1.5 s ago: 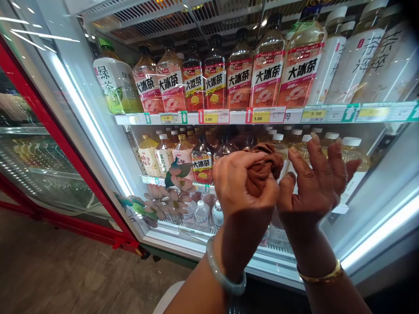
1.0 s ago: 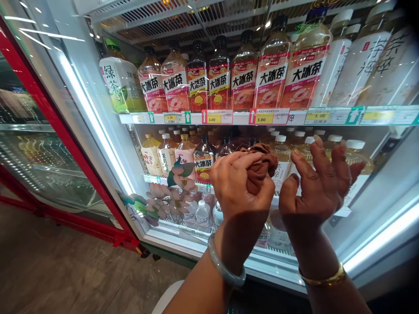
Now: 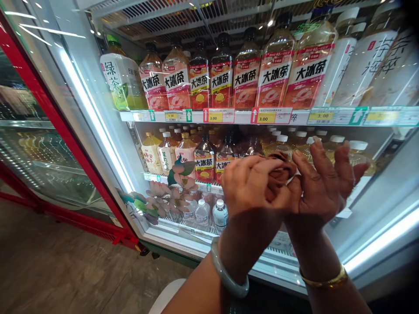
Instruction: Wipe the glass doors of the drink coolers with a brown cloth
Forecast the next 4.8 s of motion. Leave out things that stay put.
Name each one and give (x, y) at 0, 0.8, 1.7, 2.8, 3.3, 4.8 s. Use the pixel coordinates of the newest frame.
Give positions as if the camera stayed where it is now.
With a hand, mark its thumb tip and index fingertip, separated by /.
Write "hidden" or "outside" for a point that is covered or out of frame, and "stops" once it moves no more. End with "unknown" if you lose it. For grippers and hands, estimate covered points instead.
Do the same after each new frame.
brown cloth: (279, 174) (263, 169) (273, 172) (287, 183) (290, 185) (249, 161)
left hand: (278, 179)/(279, 165) (266, 175)/(266, 161) (272, 176)/(274, 163) (290, 188)/(289, 175) (289, 187)/(285, 176) (253, 168)/(253, 154)

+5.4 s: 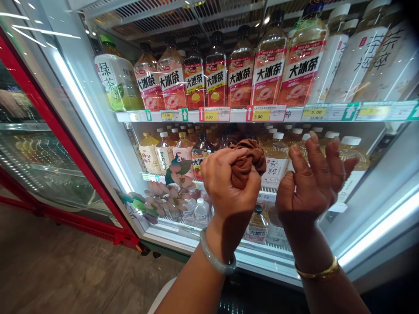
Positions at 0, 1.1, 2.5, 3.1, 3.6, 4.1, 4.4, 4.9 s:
brown cloth: (247, 161) (256, 163) (233, 158) (239, 158) (266, 171) (278, 177) (277, 177) (259, 168)
left hand: (252, 169)/(251, 156) (259, 169)/(259, 158) (236, 163)/(234, 151) (244, 165)/(243, 152) (266, 174)/(266, 162) (277, 179)/(278, 169) (277, 180)/(276, 168) (264, 174)/(263, 161)

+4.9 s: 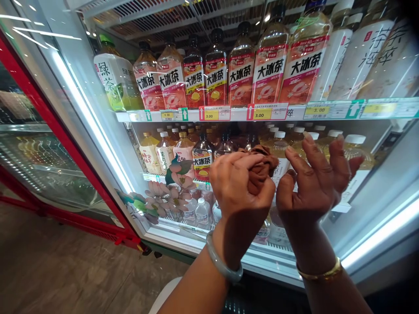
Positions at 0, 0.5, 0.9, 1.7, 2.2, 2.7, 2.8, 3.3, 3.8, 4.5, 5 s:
brown cloth: (261, 167) (265, 167) (276, 174) (270, 171) (248, 158) (267, 162) (263, 159) (294, 158) (372, 159) (344, 164) (393, 163)
left hand: (265, 174)/(264, 161) (269, 175)/(267, 162) (275, 176)/(275, 164) (270, 176)/(273, 164) (251, 167)/(252, 154) (270, 170)/(271, 156) (268, 167)/(270, 152) (303, 166)/(297, 149) (382, 196)/(378, 146) (310, 178)/(301, 135) (319, 178)/(305, 135)
right hand: (290, 172)/(288, 151) (292, 171)/(289, 151) (294, 170)/(289, 152) (293, 172)/(289, 151) (289, 173)/(288, 151) (299, 172)/(303, 146) (304, 172)/(310, 143) (310, 192)/(314, 163) (326, 184)/(359, 152) (314, 179)/(352, 156) unknown

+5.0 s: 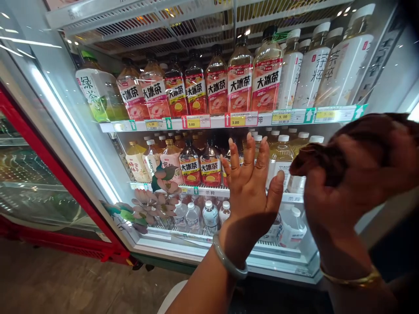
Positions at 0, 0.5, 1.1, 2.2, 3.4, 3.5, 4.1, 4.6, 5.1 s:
brown cloth: (326, 160) (363, 156) (350, 158) (352, 161) (336, 167) (350, 163) (334, 165) (295, 166) (273, 160)
left hand: (278, 175)/(264, 140) (293, 176)/(275, 139) (297, 178)/(286, 141) (309, 183)/(297, 146) (301, 179)/(295, 144) (293, 175)/(288, 141) (270, 168)/(271, 136) (257, 167)/(254, 138) (233, 166)/(227, 136)

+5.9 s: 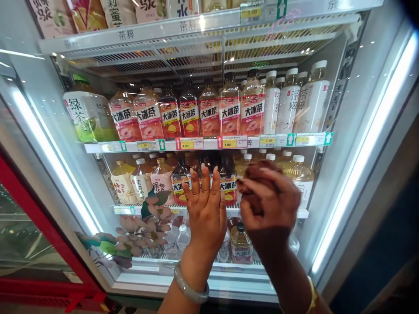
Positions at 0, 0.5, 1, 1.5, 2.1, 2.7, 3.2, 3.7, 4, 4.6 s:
brown cloth: (258, 182) (261, 185) (276, 186) (283, 208) (262, 226) (305, 196) (376, 137) outside (416, 128) outside
left hand: (218, 196)/(216, 171) (224, 198)/(219, 175) (230, 202)/(225, 177) (234, 220)/(231, 195) (251, 232)/(245, 209) (262, 221)/(267, 205) (308, 182)/(329, 153) (337, 164)/(359, 126) (355, 149)/(369, 111) (406, 104)/outside
right hand: (248, 194)/(246, 184) (253, 196)/(251, 187) (263, 198)/(262, 188) (274, 224)/(272, 214) (258, 241)/(254, 237) (300, 213)/(292, 204) (362, 166)/(354, 155) (403, 145)/(399, 129) (396, 146)/(392, 132) outside

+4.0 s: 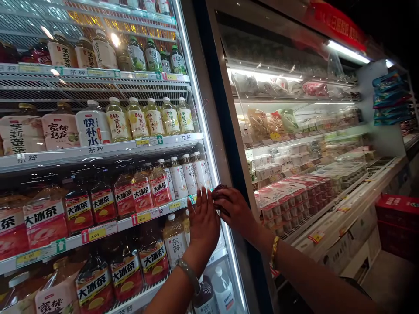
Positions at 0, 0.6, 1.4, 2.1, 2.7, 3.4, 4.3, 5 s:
brown cloth: (221, 196) (223, 176) (219, 161) (223, 172) (230, 199) (238, 240) (239, 259) (225, 232)
left hand: (212, 208)/(208, 188) (215, 186)/(212, 168) (213, 173)/(206, 156) (219, 195)/(213, 175) (227, 218)/(219, 197) (230, 253)/(225, 229) (231, 288)/(228, 260) (218, 252)/(216, 230)
right hand: (219, 205)/(213, 201) (221, 182)/(218, 179) (218, 168)/(215, 165) (224, 181)/(220, 177) (230, 208)/(225, 203) (238, 246)/(232, 243) (240, 272)/(231, 266) (227, 242)/(217, 233)

